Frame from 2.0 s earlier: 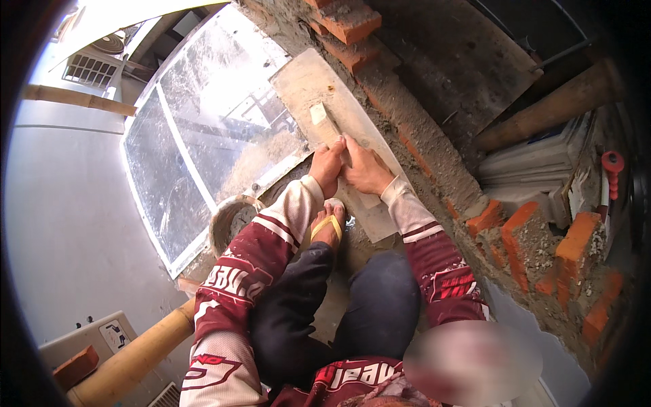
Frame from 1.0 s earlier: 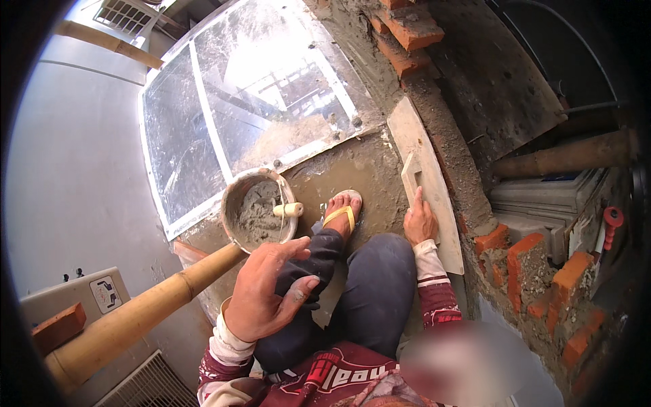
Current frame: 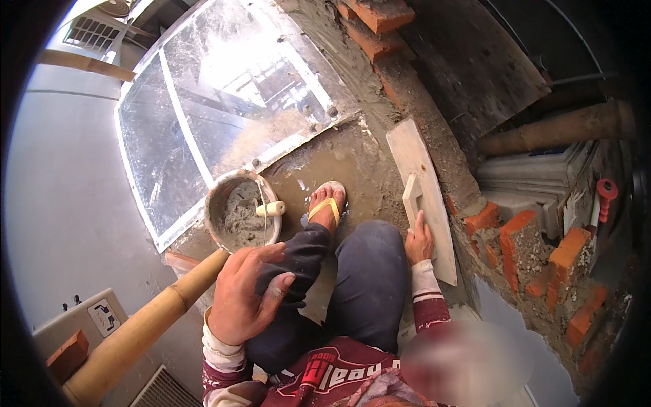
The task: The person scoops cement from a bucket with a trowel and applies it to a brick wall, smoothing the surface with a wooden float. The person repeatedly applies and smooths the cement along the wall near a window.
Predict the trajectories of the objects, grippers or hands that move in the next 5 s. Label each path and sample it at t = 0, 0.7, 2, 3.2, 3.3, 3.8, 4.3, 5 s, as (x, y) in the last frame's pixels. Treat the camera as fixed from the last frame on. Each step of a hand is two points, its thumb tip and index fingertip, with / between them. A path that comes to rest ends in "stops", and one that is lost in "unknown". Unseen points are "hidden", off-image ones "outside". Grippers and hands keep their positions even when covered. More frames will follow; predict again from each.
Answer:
wooden plastering float: (422, 198) (414, 183) (415, 194) (430, 231) (429, 236) (414, 239) (438, 215) (455, 126)
left hand: (287, 279)/(281, 247) (285, 278)/(280, 248) (286, 273)/(281, 247) (294, 270)/(287, 244) (295, 270)/(288, 243) (291, 270)/(286, 243) (278, 268)/(274, 243) (282, 275)/(278, 250)
right hand: (410, 231)/(422, 211) (401, 216)/(411, 193) (403, 227)/(412, 206) (417, 261)/(427, 245) (417, 267)/(426, 253) (407, 268)/(413, 254) (423, 263)/(437, 244) (469, 107)/(471, 103)

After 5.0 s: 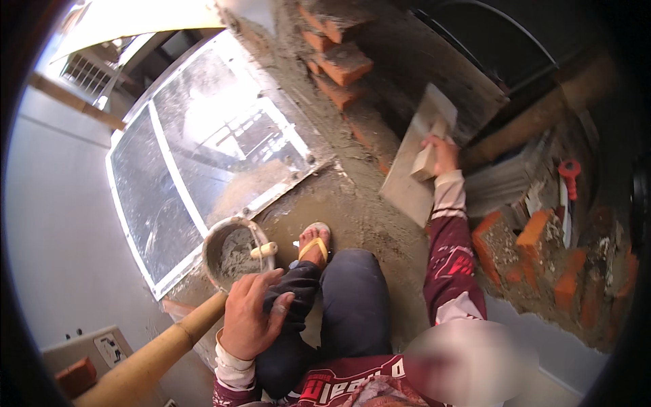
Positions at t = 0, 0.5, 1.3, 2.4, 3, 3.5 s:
wooden plastering float: (420, 156) (446, 141) (414, 145) stops
round cement bucket with wire handle: (239, 255) (239, 255) (239, 255) (260, 244) (258, 240) (258, 238)
metal trowel with pale handle: (254, 252) (254, 252) (246, 253) (290, 237) (291, 243) (281, 238)
left hand: (282, 297)/(277, 276) (242, 312)/(244, 314) (221, 279)/(214, 282) (233, 239)/(221, 257) (232, 233)/(228, 255) (230, 230)/(225, 251)
right hand: (430, 136)/(432, 132) (451, 138)/(454, 126) (262, 262)/(264, 254) (312, 242)/(310, 230) (296, 247)/(300, 239) (293, 244)/(290, 235)

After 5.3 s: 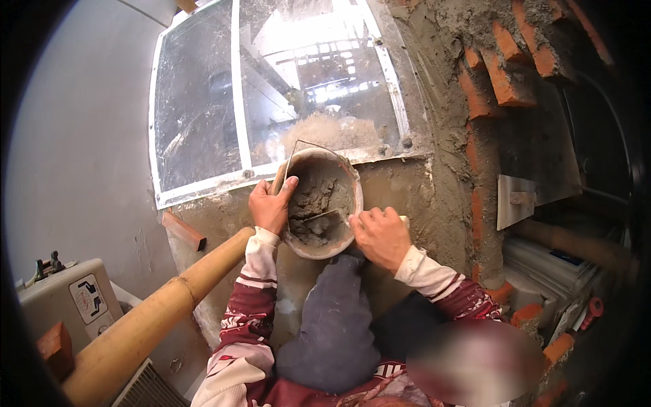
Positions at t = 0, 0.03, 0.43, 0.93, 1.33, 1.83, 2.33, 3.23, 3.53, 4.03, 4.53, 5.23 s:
metal trowel with pale handle: (345, 218) (345, 219) (379, 196) (347, 208) (355, 211) (350, 221) (358, 212) (371, 178) (392, 72) (433, 88) (425, 65) (433, 53)
left hand: (294, 177)/(275, 198) (295, 178)/(275, 198) (297, 174)/(276, 195) (286, 175)/(271, 192) (301, 174)/(279, 195) (302, 176)/(278, 195) (292, 175)/(272, 194) (288, 173)/(269, 193) (288, 178)/(268, 198) (292, 176)/(272, 196) (284, 181)/(266, 199) (277, 182)/(258, 200)
right hand: (361, 235)/(358, 219) (362, 234)/(361, 218) (389, 214)/(396, 210) (363, 217)/(359, 207) (367, 218)/(375, 216) (366, 235)/(370, 220) (376, 232)/(375, 214) (389, 197)/(396, 186) (411, 92)/(412, 98) (434, 95)/(438, 101) (416, 81)/(421, 79) (427, 61)/(429, 67)

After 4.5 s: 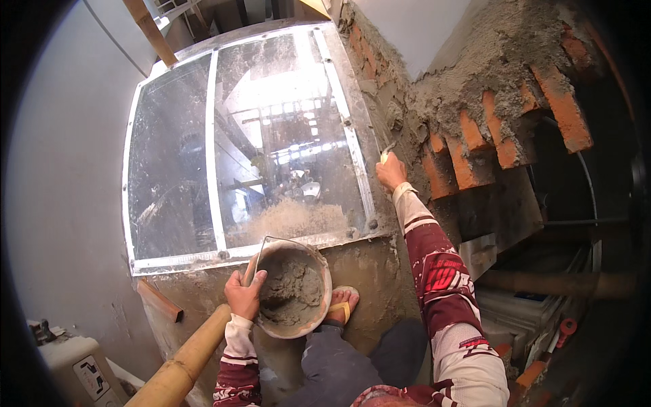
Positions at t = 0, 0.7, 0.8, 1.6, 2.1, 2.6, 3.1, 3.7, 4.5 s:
metal trowel with pale handle: (390, 148) (399, 138) (393, 135) (392, 130) (385, 161) (400, 132) (341, 276) (323, 300) (319, 306)
right hand: (381, 165)/(386, 161) (393, 148)/(394, 152) (386, 146)/(386, 151) (383, 141)/(391, 139) (378, 174)/(386, 171) (393, 145)/(407, 139) (361, 296)/(361, 283) (327, 307)/(334, 304) (332, 311)/(336, 308)

